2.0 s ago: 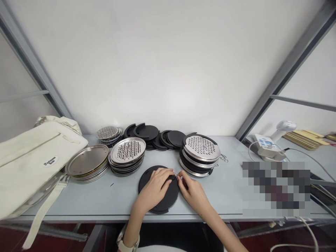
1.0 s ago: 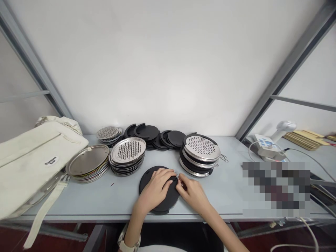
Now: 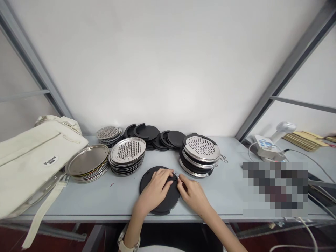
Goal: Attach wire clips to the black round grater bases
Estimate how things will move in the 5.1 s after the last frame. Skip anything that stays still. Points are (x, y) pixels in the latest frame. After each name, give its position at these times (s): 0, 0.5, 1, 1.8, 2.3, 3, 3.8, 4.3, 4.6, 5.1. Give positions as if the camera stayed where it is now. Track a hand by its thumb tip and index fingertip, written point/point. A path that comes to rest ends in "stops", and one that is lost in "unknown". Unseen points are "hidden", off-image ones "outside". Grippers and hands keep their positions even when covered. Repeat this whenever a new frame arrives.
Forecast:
left hand: (171, 181)/(176, 177) (172, 181)/(178, 174) (171, 181)/(177, 178) (171, 181)/(176, 178) (172, 181)/(177, 178) (171, 181)/(176, 177) (171, 180)/(176, 177) (171, 180)/(176, 177) (169, 175)/(173, 171) (172, 179)/(178, 175)
right hand: (179, 180)/(179, 186) (179, 178)/(178, 184) (179, 180)/(178, 186) (179, 180)/(179, 186) (179, 180)/(179, 185) (179, 180)/(179, 185) (179, 179)/(178, 185) (179, 179)/(178, 185) (178, 179)/(180, 188) (180, 176)/(181, 179)

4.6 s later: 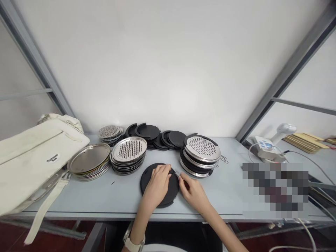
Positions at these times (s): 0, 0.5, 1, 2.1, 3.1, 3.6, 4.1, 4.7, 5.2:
black round grater base: (160, 185) (163, 188) (163, 188) (163, 189) (166, 190) stops
left hand: (170, 174)/(175, 170) (174, 179)/(179, 174) (174, 180)/(179, 178) (173, 180)/(177, 176) (175, 207)/(166, 177) stops
right hand: (180, 179)/(181, 187) (182, 176)/(182, 178) (182, 176)/(178, 174) stops

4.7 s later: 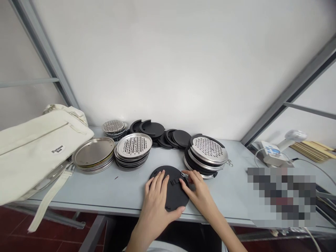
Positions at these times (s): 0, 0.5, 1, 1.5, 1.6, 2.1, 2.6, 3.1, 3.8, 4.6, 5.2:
metal wire clip: (186, 176) (187, 178) (187, 177) (184, 173) (184, 173) (185, 172) (175, 167) (167, 159) stops
left hand: (179, 206)/(170, 177) (178, 206)/(170, 177) (187, 203)/(171, 178) (188, 203)/(172, 178) (187, 203)/(172, 178) (187, 200)/(172, 179) (187, 199)/(168, 177) (162, 172)/(164, 169) (165, 157)/(166, 158) (162, 161)/(165, 162) (163, 160)/(165, 164)
right hand: (182, 180)/(181, 173) (181, 180)/(183, 173) (176, 182)/(183, 171) (186, 176)/(180, 171) (187, 175)/(180, 171) (187, 174)/(181, 168) (180, 169)/(172, 165) (171, 160)/(164, 159) (170, 163)/(167, 161) (164, 183)/(166, 158) (164, 178)/(164, 159)

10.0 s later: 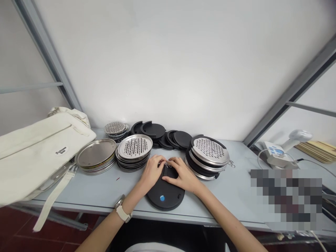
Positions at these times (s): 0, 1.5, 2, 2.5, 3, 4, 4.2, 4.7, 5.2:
right hand: (164, 179)/(164, 162) (165, 179)/(165, 163) (164, 179)/(165, 164) (164, 178)/(164, 163) (165, 178)/(164, 163) (164, 178)/(164, 163) (164, 181)/(164, 162) (171, 167)/(163, 162) (172, 167)/(164, 164)

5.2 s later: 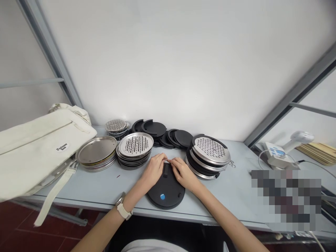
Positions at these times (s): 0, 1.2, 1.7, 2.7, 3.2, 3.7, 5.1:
left hand: (163, 160)/(168, 162) (161, 164)/(168, 165) (161, 164)/(167, 165) (160, 166)/(167, 166) (160, 166)/(167, 166) (160, 167)/(168, 167) (169, 189)/(178, 177)

